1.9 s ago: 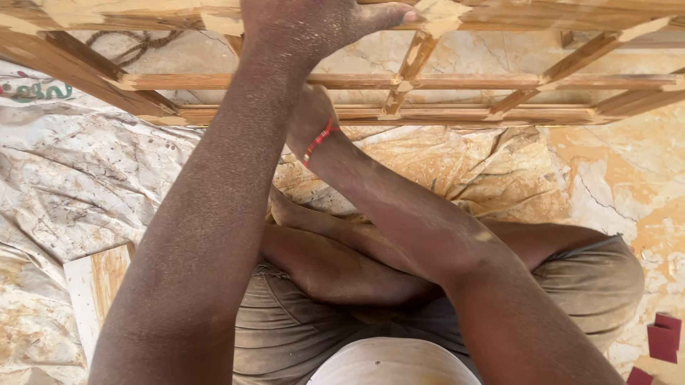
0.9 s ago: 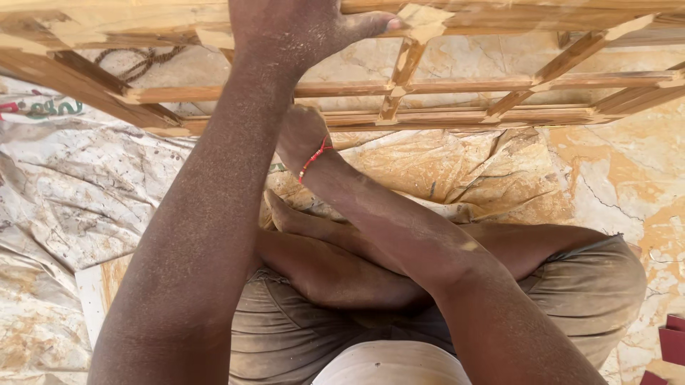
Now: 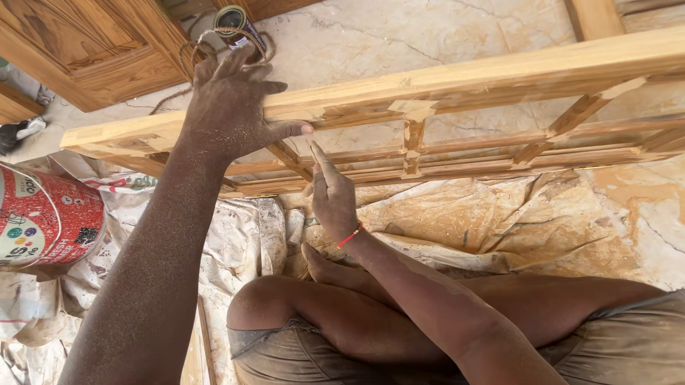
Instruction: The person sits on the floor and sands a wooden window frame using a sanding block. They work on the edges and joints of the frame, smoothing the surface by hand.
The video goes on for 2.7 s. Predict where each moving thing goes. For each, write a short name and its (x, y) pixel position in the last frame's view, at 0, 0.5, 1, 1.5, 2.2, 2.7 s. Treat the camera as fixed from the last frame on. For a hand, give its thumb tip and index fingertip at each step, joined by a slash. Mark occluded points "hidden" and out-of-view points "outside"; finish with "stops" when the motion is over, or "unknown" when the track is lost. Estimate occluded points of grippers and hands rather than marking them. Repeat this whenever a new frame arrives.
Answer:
small folded sandpaper piece: (314, 152) (281, 141) (291, 151) hidden hidden (290, 151)
left hand: (312, 138)/(277, 83) (316, 128)/(264, 83) (315, 117)/(264, 75) (317, 120)/(266, 94) (314, 113)/(265, 71) (319, 120)/(269, 82)
right hand: (311, 174)/(308, 146) (283, 171)/(282, 140) (284, 158)/(283, 126) (284, 160)/(279, 128) (286, 161)/(283, 126) (290, 163)/(288, 133)

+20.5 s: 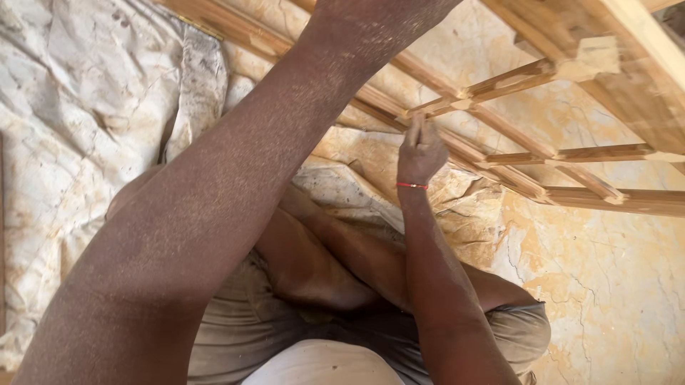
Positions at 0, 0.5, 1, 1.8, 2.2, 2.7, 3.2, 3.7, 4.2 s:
wooden lattice window frame: hidden hidden hidden (545, 123) (534, 134) (549, 126) (543, 125) (469, 111) (537, 135)
right hand: (413, 116)/(412, 126) (408, 114)/(409, 123) (335, 222)/(335, 220) (328, 221)/(328, 214) (300, 195)/(298, 192) (520, 134)/(518, 127) (580, 73)/(563, 57) (536, 1)/(497, 1) (610, 83)/(564, 82)

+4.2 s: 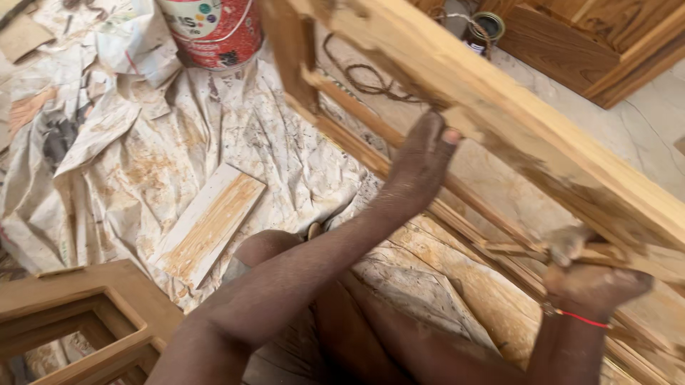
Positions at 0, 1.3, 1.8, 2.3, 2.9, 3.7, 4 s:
wooden lattice window frame: (546, 252) (502, 233) (497, 231) (509, 245) (498, 235) (503, 238) (499, 226)
small folded sandpaper piece: hidden hidden (488, 280) (459, 251) (509, 268) (524, 249) (509, 240)
left hand: (456, 126)/(447, 136) (578, 218)/(586, 155) (536, 204)/(514, 142) (544, 208)/(535, 146) (533, 193)/(516, 132) (522, 185)/(488, 142) (513, 179)/(476, 139)
right hand: (647, 242)/(599, 229) (524, 218)/(515, 208) (490, 278)/(489, 271) (451, 264)/(460, 244) (509, 283)/(513, 267) (523, 257)/(547, 241) (492, 248)/(524, 230)

